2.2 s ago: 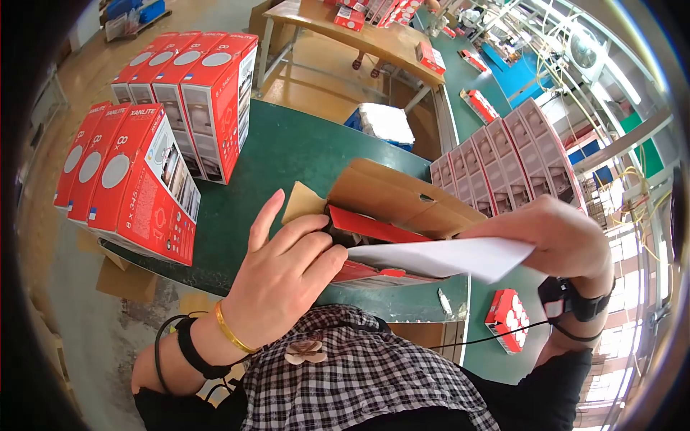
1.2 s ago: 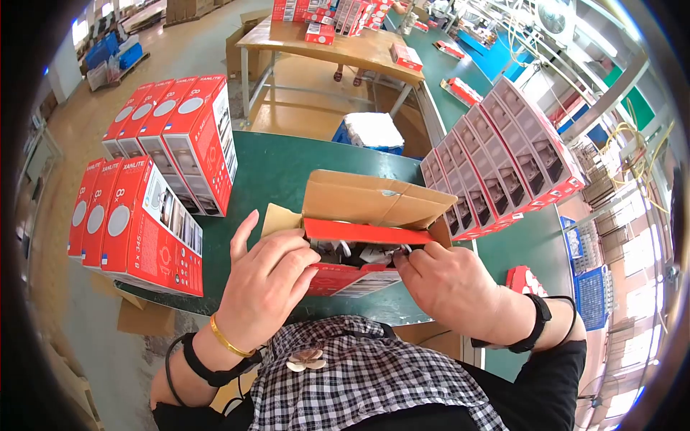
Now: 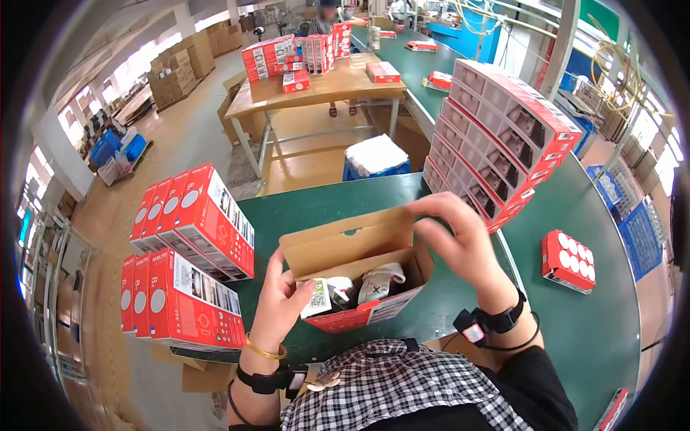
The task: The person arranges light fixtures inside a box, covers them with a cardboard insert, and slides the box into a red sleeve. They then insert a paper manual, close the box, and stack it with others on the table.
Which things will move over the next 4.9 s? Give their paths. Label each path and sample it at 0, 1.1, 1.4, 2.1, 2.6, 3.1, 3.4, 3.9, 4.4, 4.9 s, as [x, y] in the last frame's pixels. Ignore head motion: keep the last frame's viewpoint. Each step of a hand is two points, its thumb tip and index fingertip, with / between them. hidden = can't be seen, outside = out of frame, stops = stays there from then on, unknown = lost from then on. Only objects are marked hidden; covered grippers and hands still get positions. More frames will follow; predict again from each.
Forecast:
red light fixture box: [356, 282] [362, 281] [364, 282] [371, 299] [377, 298] [376, 292] [374, 292] [372, 287] stops
left hand: [311, 283]/[299, 247] [311, 256]/[313, 245] [315, 258]/[316, 248] [315, 301]/[326, 295] [351, 307]/[355, 282] [344, 302]/[354, 278] [349, 315]/[356, 288] [346, 308]/[353, 282] stops
right hand: [418, 224]/[414, 211] [406, 230]/[382, 216] [402, 232]/[381, 210] [421, 262]/[407, 259] [415, 286]/[403, 253] [415, 288]/[400, 264] [412, 291]/[400, 271] [392, 318]/[376, 307] [386, 305]/[375, 297] [387, 302]/[380, 294]

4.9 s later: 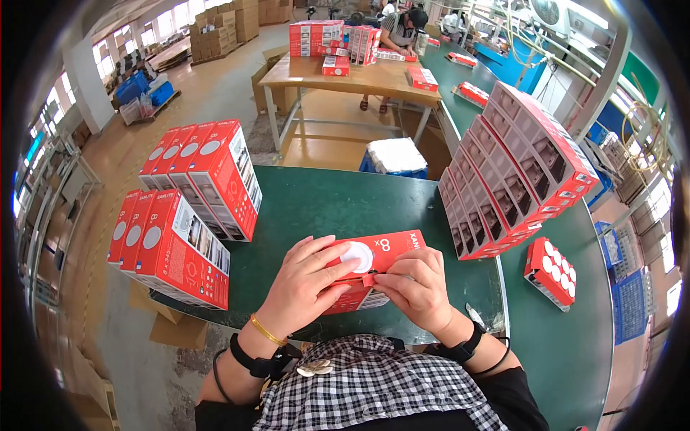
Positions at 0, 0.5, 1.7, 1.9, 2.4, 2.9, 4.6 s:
red light fixture box: [369, 267] [369, 267] [359, 268] [359, 266] [344, 262] [415, 196] [545, 118]
left hand: [343, 287]/[356, 264] [351, 291]/[355, 262] [358, 280]/[358, 264] [358, 279]/[357, 263] [361, 274]/[351, 234] [356, 180]/[377, 158] [199, 276]/[174, 269]
right hand: [382, 289]/[379, 278] [379, 287]/[391, 278] [382, 279]/[386, 241] [385, 275]/[390, 238] [429, 256]/[436, 219] [567, 266]/[557, 226] [469, 318]/[473, 311]

